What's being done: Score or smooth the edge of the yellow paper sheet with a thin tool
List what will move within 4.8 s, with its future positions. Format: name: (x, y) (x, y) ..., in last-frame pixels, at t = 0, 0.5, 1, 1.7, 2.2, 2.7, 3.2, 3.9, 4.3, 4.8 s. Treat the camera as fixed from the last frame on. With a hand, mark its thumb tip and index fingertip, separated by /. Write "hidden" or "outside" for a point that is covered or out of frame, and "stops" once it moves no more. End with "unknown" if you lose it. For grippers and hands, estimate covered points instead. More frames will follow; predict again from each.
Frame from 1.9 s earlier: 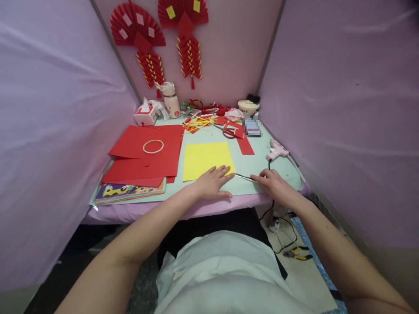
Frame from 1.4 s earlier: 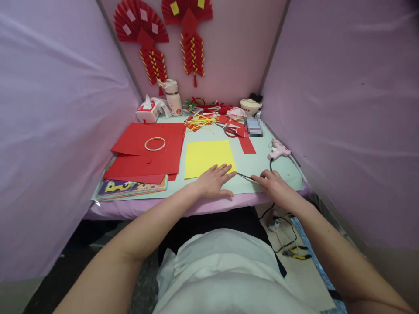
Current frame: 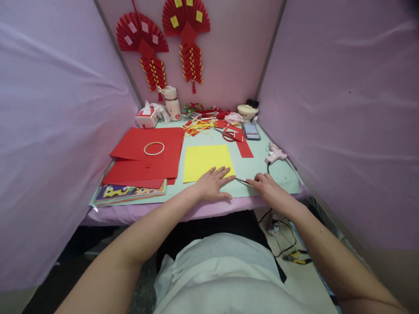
thin metal craft knife: (247, 182) (244, 181) (243, 182) (243, 180) (241, 180) (240, 182) (239, 182) (237, 180) (234, 182) (233, 181)
left hand: (234, 201)/(235, 177) (225, 201)/(229, 176) unknown
right hand: (260, 187)/(245, 182) (259, 187)/(244, 180) (258, 188)/(243, 182) (257, 186)/(243, 179) (254, 184)/(240, 178) (253, 186)/(239, 180) (253, 186)/(238, 181) (250, 185)/(236, 180) stops

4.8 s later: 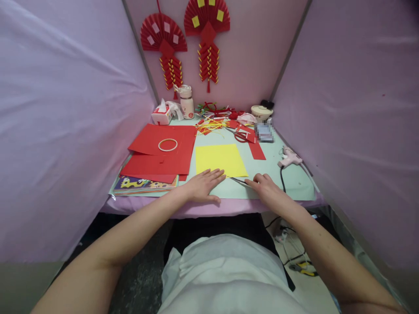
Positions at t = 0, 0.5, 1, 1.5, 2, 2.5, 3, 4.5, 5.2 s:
thin metal craft knife: (244, 182) (242, 182) (240, 184) (238, 183) (237, 184) (236, 185) (238, 181) (234, 182) (232, 182)
right hand: (260, 188)/(244, 182) (255, 188)/(241, 182) (253, 189)/(240, 182) (252, 190)/(238, 183) (250, 188)/(236, 182) (248, 190)/(235, 184) (251, 187)/(237, 180) (246, 187)/(233, 181) (245, 187)/(231, 181)

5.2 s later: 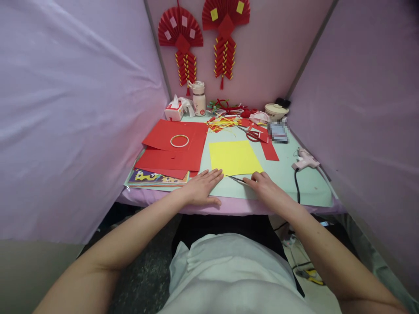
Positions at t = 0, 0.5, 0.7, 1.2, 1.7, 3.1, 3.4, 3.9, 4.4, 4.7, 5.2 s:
thin metal craft knife: (243, 181) (240, 182) (240, 182) (238, 183) (236, 182) (233, 183) stops
right hand: (256, 187)/(242, 180) (252, 187)/(240, 181) (251, 189)/(240, 183) (250, 190)/(239, 183) (248, 189)/(236, 183) (245, 188)/(233, 183) stops

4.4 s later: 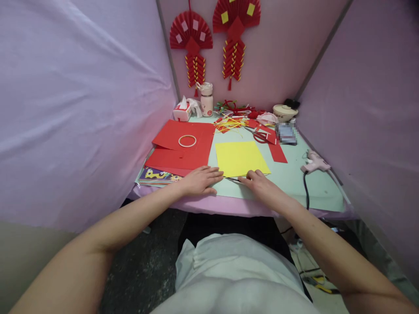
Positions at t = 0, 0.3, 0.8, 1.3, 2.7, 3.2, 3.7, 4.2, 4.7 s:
thin metal craft knife: (239, 181) (239, 181) (238, 183) (237, 182) (288, 172) (279, 156) (270, 153) (270, 153) (273, 157)
thin yellow paper strip: hidden hidden hidden hidden (243, 170) (235, 103) hidden hidden hidden
left hand: (217, 191)/(224, 178) (217, 193)/(224, 178) (217, 194)/(224, 178) (216, 191)/(223, 178) (228, 161)/(229, 164) (229, 102)/(228, 103) (216, 124)/(218, 122) (238, 180)/(234, 162) (233, 178)/(232, 162)
right hand: (250, 186)/(238, 180) (250, 186)/(238, 181) (250, 188)/(238, 183) (248, 187)/(236, 182) (288, 177)/(280, 166) (282, 166)/(277, 157) (277, 163)/(271, 153) (277, 160)/(274, 154) (289, 135)/(296, 133)

